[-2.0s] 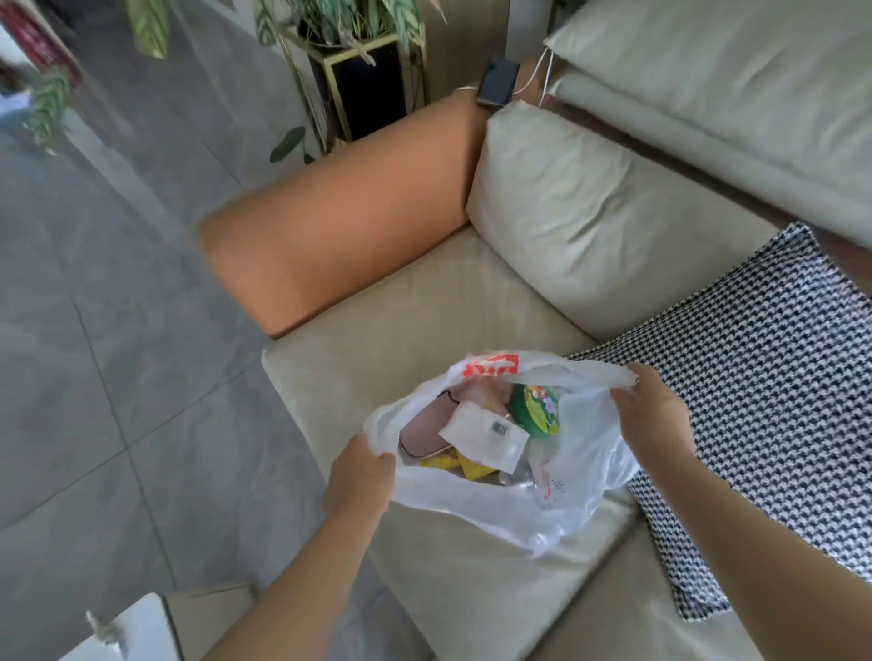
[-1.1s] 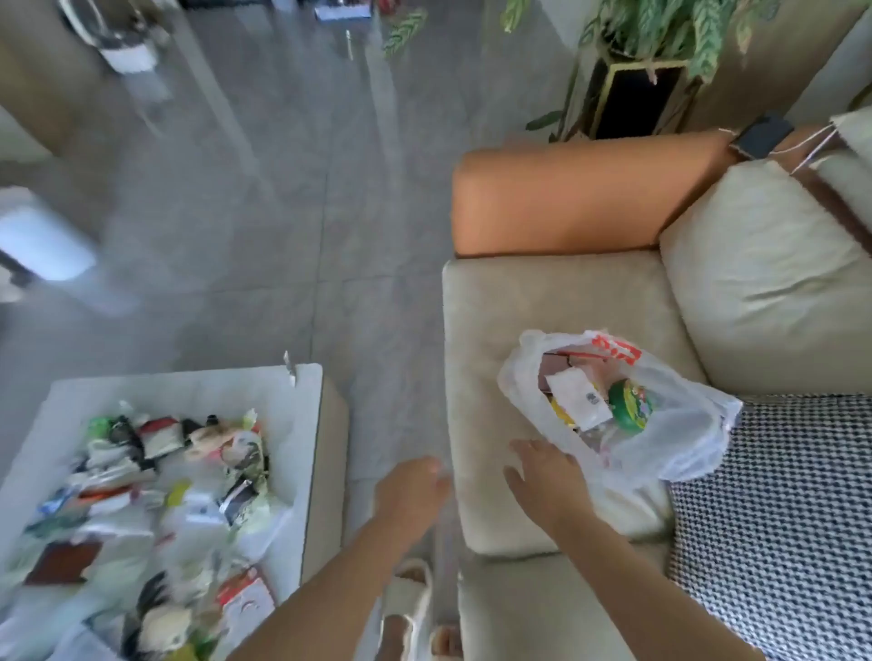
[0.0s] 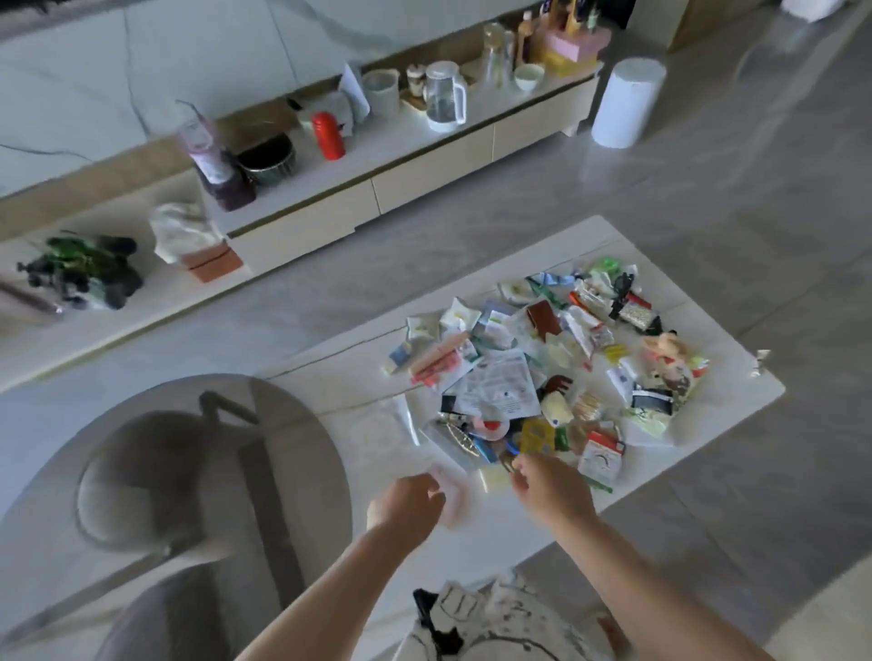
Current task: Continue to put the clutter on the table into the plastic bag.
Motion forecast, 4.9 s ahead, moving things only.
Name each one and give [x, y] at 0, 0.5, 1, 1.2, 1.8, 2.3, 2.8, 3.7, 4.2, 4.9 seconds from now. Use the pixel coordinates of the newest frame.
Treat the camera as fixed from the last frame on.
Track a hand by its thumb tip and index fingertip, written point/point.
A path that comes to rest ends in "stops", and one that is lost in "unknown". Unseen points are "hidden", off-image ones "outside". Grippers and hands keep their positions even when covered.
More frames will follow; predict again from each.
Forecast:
pink square packet: [447, 497] [447, 497] [439, 494] [444, 495] [409, 479] [393, 474] [390, 474] [413, 468] [534, 473] outside
long slim grey box: [447, 446] [447, 446] [447, 446] [447, 446] [434, 433] [393, 417] [380, 419] [497, 428] [676, 488] outside
clear face mask packet: [381, 429] [381, 429] [381, 429] [381, 429] [381, 429] [381, 429] [381, 429] [464, 439] [624, 479] outside
left hand: [439, 490]/[443, 486] [382, 505]/[388, 507] [417, 494]/[412, 482] [424, 492]/[418, 483] [393, 474]/[395, 484] [377, 473]/[380, 480] [376, 473]/[376, 481] [395, 468]/[398, 475] [517, 468]/[515, 473] outside
right hand: [513, 466]/[524, 481] [441, 489]/[443, 484] [448, 492]/[454, 476] [451, 496]/[457, 474] [438, 442]/[437, 429] [393, 426]/[400, 412] [381, 427]/[390, 387] [470, 428]/[484, 419] [639, 491]/[647, 476] outside

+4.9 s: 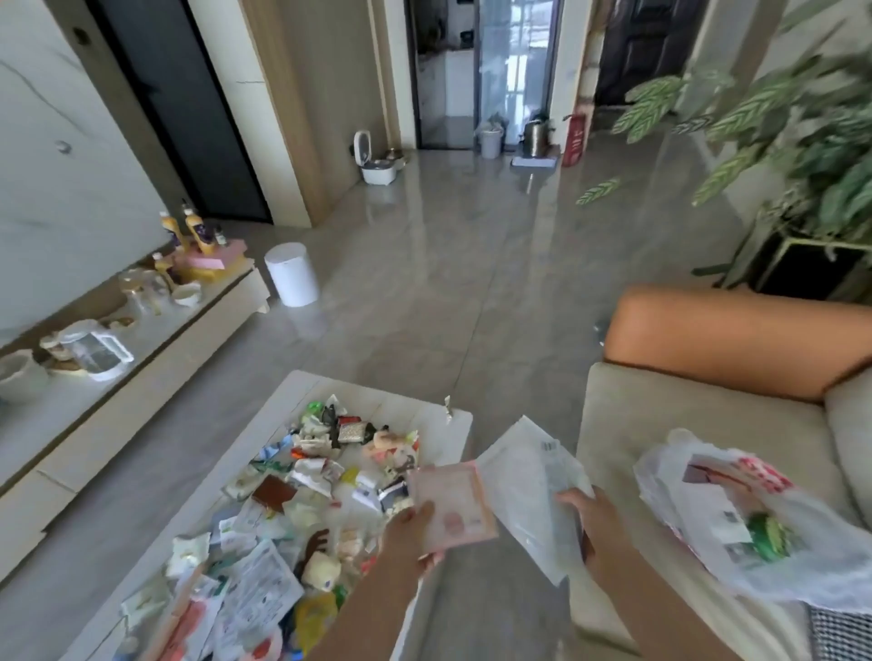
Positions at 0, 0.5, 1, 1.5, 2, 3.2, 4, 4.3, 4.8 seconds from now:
pink square packet: [452, 506] [591, 455] [702, 481] [710, 480] [702, 468] hidden hidden hidden hidden
long slim grey box: [572, 502] [730, 536] [800, 539] [755, 516] [732, 493] hidden hidden hidden hidden
clear face mask packet: [531, 493] [690, 501] [777, 533] [749, 504] [728, 483] stops
black packet with white band: [394, 493] [394, 493] [394, 493] [394, 493] [394, 493] [394, 493] [384, 495] [394, 489] [376, 472]
left hand: [435, 505]/[439, 515] [580, 442]/[579, 447] [687, 469]/[689, 467] [714, 479]/[706, 472] [710, 468]/[712, 477] [366, 523]/[369, 530] [362, 495]/[352, 498] [363, 466]/[340, 484] [355, 483]/[348, 496]
right hand: [554, 497]/[548, 487] [713, 513]/[724, 519] [798, 532]/[819, 555] [757, 507]/[780, 517] [745, 503]/[756, 498] [410, 495]/[411, 495] [387, 492]/[387, 477] [395, 488]/[396, 480] [374, 473]/[382, 467]

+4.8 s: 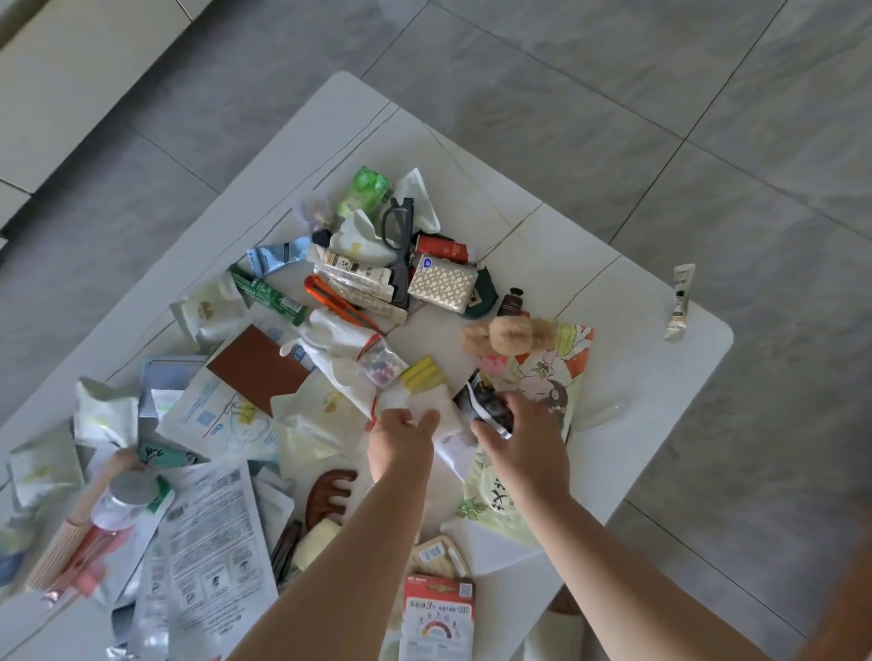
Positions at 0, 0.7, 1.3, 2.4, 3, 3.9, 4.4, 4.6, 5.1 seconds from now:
black packet with white band: [484, 405] [516, 407] [577, 430] hidden hidden outside stops
small cream tube: hidden hidden [573, 495] outside hidden hidden hidden hidden hidden
white square pad: [431, 408] [444, 382] [442, 379] outside hidden outside hidden hidden hidden
small yellow ribbed pack: [421, 375] [413, 375] [415, 369] outside hidden hidden hidden hidden hidden
left hand: [431, 409]/[410, 419] [449, 380]/[398, 393] [446, 383]/[408, 379] outside unknown
right hand: [479, 415]/[498, 396] [517, 425]/[526, 408] [557, 447]/[576, 437] unknown

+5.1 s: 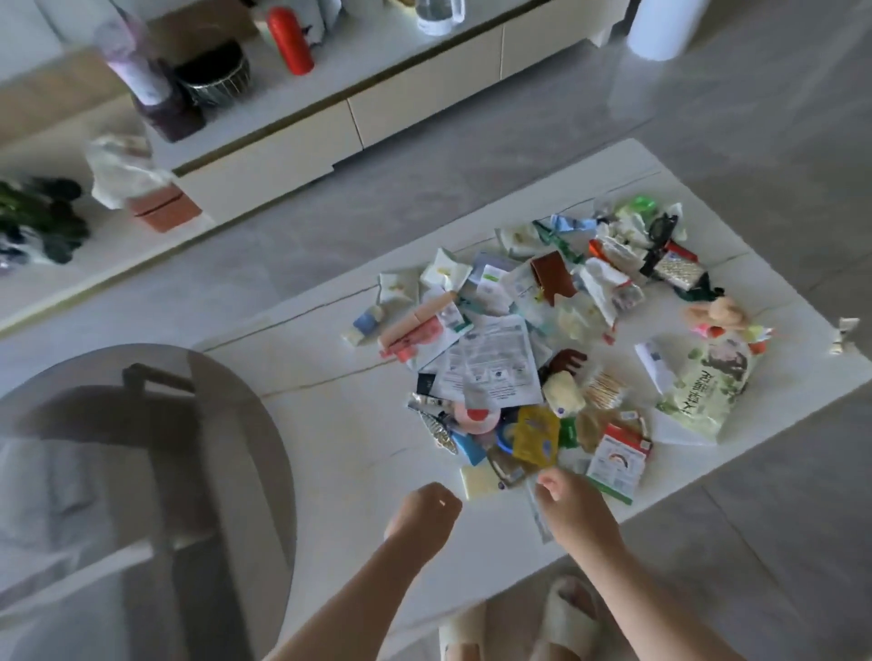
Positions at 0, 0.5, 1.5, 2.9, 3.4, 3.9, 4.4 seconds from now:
pearl metal hair clip: [439, 432] [432, 425] [381, 477] [550, 462] outside outside outside
thin dark cosmetic pencil: hidden hidden [396, 452] [677, 465] outside outside outside
blue tube with dark cap: [467, 446] [467, 446] [467, 446] [656, 495] outside outside outside
left hand: [450, 501]/[455, 505] [441, 427]/[429, 430] [387, 489]/[386, 482] [569, 496]/[575, 488] outside outside outside
right hand: [538, 478]/[537, 472] [479, 438]/[477, 431] [414, 458]/[411, 452] [638, 490]/[633, 473] outside outside outside

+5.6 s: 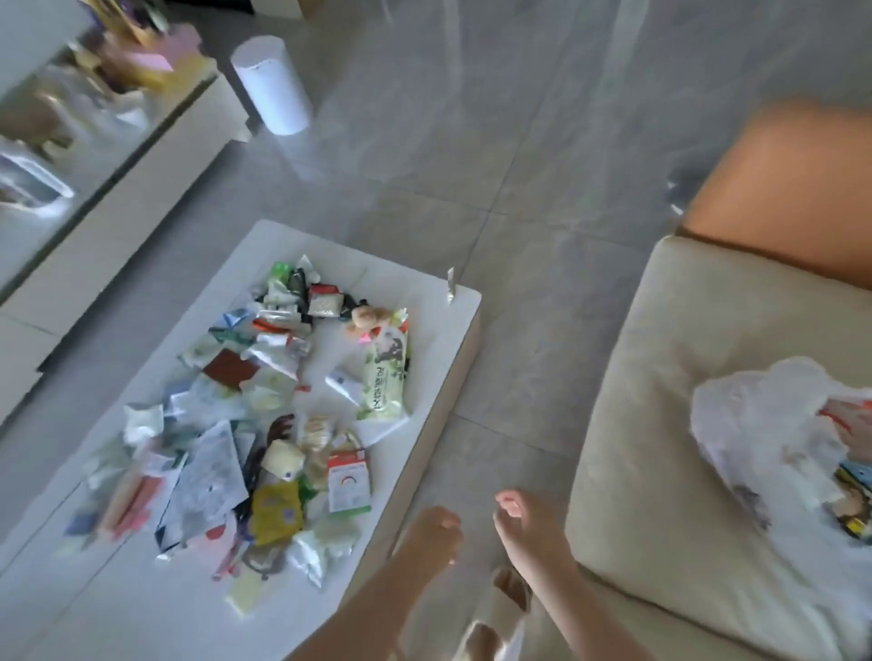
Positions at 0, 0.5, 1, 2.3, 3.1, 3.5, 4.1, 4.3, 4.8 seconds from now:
pale yellow tissue pack: [245, 590] [245, 590] [245, 590] [242, 558] [191, 550] [262, 503] [684, 442] [792, 469] outside
white pouch with gold logo: [322, 548] [322, 548] [322, 548] [319, 542] [270, 523] [374, 477] [822, 487] outside outside
thin red sachet: [229, 560] [229, 560] [229, 560] hidden hidden hidden [739, 380] [859, 415] outside
left hand: [441, 542]/[456, 537] outside/[250, 647] [206, 651]/[213, 639] [246, 559]/[227, 552] [190, 540]/[197, 539] [266, 494]/[273, 478] [711, 440]/[698, 421] [822, 464]/[800, 450] outside/[862, 441]
right hand: [500, 511]/[493, 496] [295, 584]/[301, 572] [283, 572]/[292, 564] [309, 541]/[318, 515] [258, 509]/[280, 495] [369, 482]/[390, 466] [852, 504]/[853, 503] outside outside

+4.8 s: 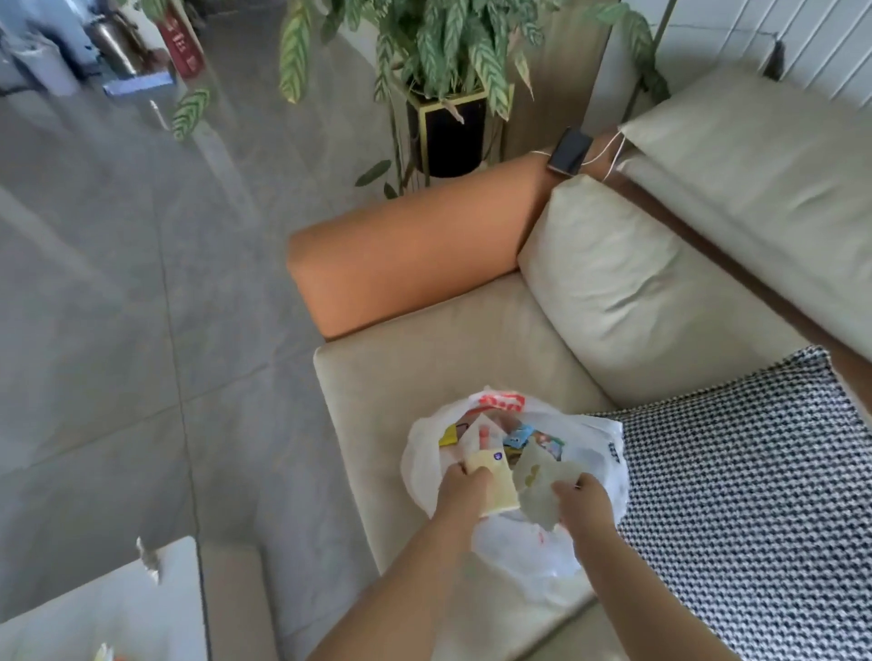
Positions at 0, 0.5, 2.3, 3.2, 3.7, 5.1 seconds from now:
pale yellow tissue pack: [492, 481] [478, 455] hidden hidden hidden hidden
white pouch with gold logo: [542, 481] [521, 455] hidden hidden hidden hidden
left hand: [481, 471]/[470, 462] [471, 460]/[463, 442] outside outside outside outside
right hand: [559, 487]/[559, 487] [537, 472]/[546, 454] outside outside outside outside

